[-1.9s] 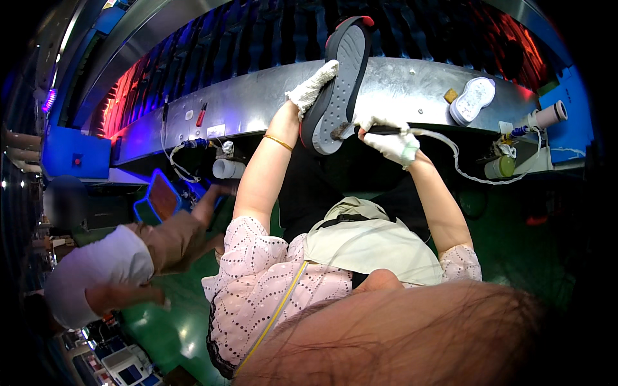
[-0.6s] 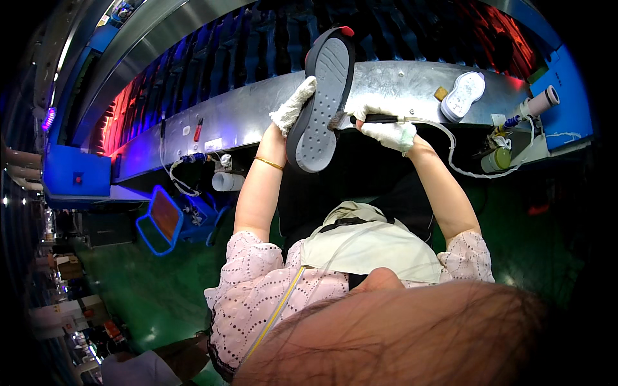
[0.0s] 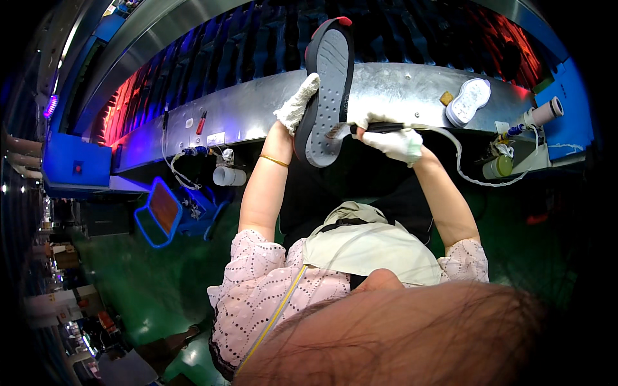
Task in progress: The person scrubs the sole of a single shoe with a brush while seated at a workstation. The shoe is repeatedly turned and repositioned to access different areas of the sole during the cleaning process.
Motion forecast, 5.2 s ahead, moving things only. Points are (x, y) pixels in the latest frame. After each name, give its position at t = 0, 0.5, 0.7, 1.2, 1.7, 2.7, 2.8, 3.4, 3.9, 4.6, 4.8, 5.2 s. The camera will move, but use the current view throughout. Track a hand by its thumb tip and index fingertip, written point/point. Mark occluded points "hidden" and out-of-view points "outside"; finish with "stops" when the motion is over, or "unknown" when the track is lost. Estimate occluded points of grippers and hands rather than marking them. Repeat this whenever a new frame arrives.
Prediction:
black and grey shoe sole with red toe: (326, 94) (298, 89) (297, 97) (302, 101) (296, 80) (358, 148) (355, 146) (333, 129) (335, 131) (342, 107) (335, 100) (337, 95)
brush with attached hose: (369, 127) (360, 144) (362, 133) (350, 155) (382, 106) (368, 124) (371, 129) (355, 160) (379, 139) (359, 155) (360, 145) (362, 153)
left hand: (312, 78)/(331, 81) (267, 92)/(312, 77) (266, 102)/(309, 81) (273, 110)/(314, 86) (261, 98)/(290, 78) (326, 123)/(356, 119) (321, 124)/(354, 119) (303, 117)/(335, 107) (291, 116)/(326, 103) (303, 125)/(338, 107) (298, 118)/(328, 99) (295, 116)/(338, 97)
right hand: (363, 141)/(364, 138) (348, 147)/(348, 142) (348, 139)/(349, 137) (335, 151)/(338, 147) (376, 102)/(375, 100) (357, 123)/(359, 113) (357, 127)/(357, 117) (350, 156)/(347, 145) (368, 139)/(368, 135) (351, 145)/(353, 140) (351, 149)/(353, 144) (355, 153)/(357, 151)

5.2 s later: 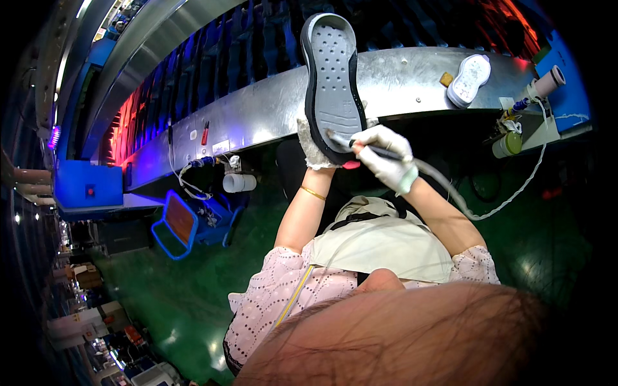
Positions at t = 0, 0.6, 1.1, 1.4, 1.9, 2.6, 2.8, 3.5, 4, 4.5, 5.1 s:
black and grey shoe sole with red toe: (332, 91) (323, 80) (337, 79) (351, 86) (366, 116) (359, 133) (361, 116) (347, 100) (350, 104) (355, 106) (350, 110)
brush with attached hose: (364, 147) (372, 135) (366, 143) (369, 139) (367, 138) (392, 129) (400, 128) (365, 145) (375, 110) (385, 97) (405, 109)
left hand: (292, 117)/(333, 92) (284, 111)/(316, 86) (292, 99)/(321, 83) (301, 91)/(330, 84) (332, 97)/(351, 103) (336, 105)/(355, 116) (323, 101)/(350, 104) (311, 112)/(342, 98) (311, 121)/(345, 103) (308, 122)/(348, 101) (311, 117)/(354, 106)
right hand: (356, 148)/(358, 146) (364, 134)/(364, 134) (358, 146)/(358, 143) (365, 146)/(364, 141) (363, 153)/(358, 145) (389, 140)/(385, 135) (389, 133)/(391, 131) (351, 141)/(353, 140) (359, 107)/(361, 107) (375, 102)/(375, 93) (397, 111)/(396, 106)

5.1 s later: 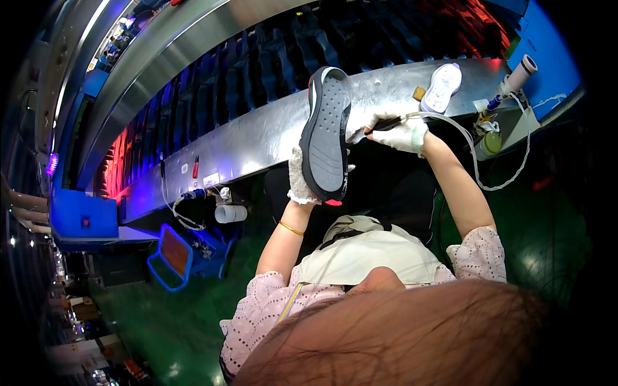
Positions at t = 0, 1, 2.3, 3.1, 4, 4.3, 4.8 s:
black and grey shoe sole with red toe: (326, 135) (338, 132) (316, 146) (312, 148) (313, 150) (298, 143) (299, 122)
brush with attached hose: (377, 127) (321, 143) (373, 133) (399, 103) (392, 104) (388, 120) (384, 122)
left hand: (290, 145)/(330, 131) (303, 149)/(325, 135) (280, 170)/(319, 146) (268, 167)/(315, 143) (273, 153)/(315, 141) (246, 152)/(288, 140) (285, 127)/(288, 123)
right hand: (370, 130)/(368, 126) (325, 134)/(316, 135) (363, 144)/(361, 136) (393, 109)/(392, 101) (388, 110)/(388, 98) (383, 126)/(380, 114) (380, 128)/(379, 116)

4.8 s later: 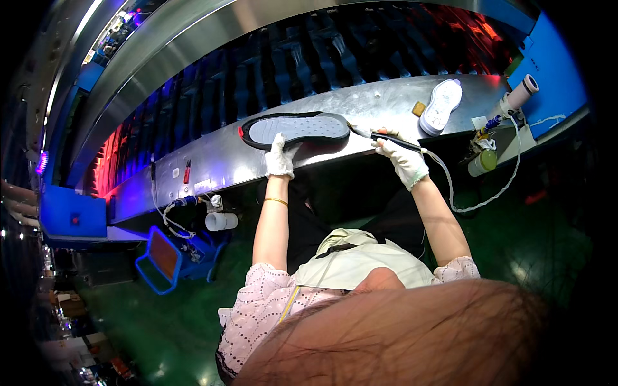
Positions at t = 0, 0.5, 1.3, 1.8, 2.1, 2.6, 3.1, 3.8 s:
black and grey shoe sole with red toe: (295, 130) (310, 190) (276, 132) (255, 129) (270, 132) (292, 130) outside outside
brush with attached hose: (384, 139) (379, 163) (366, 172) (341, 181) (345, 182) (428, 134) (469, 133) (449, 126)
left hand: (281, 137)/(284, 132) (273, 170)/(329, 159) (264, 149)/(291, 120) (238, 163)/(268, 101) (242, 147)/(284, 110) (256, 117)/(292, 101) outside (294, 165)/(277, 143)
right hand: (380, 145)/(379, 132) (377, 167)/(376, 156) (359, 182)/(356, 176) (339, 189)/(336, 181) (339, 189)/(336, 182) (429, 135)/(431, 127) (473, 135)/(473, 129) (452, 126)/(453, 117)

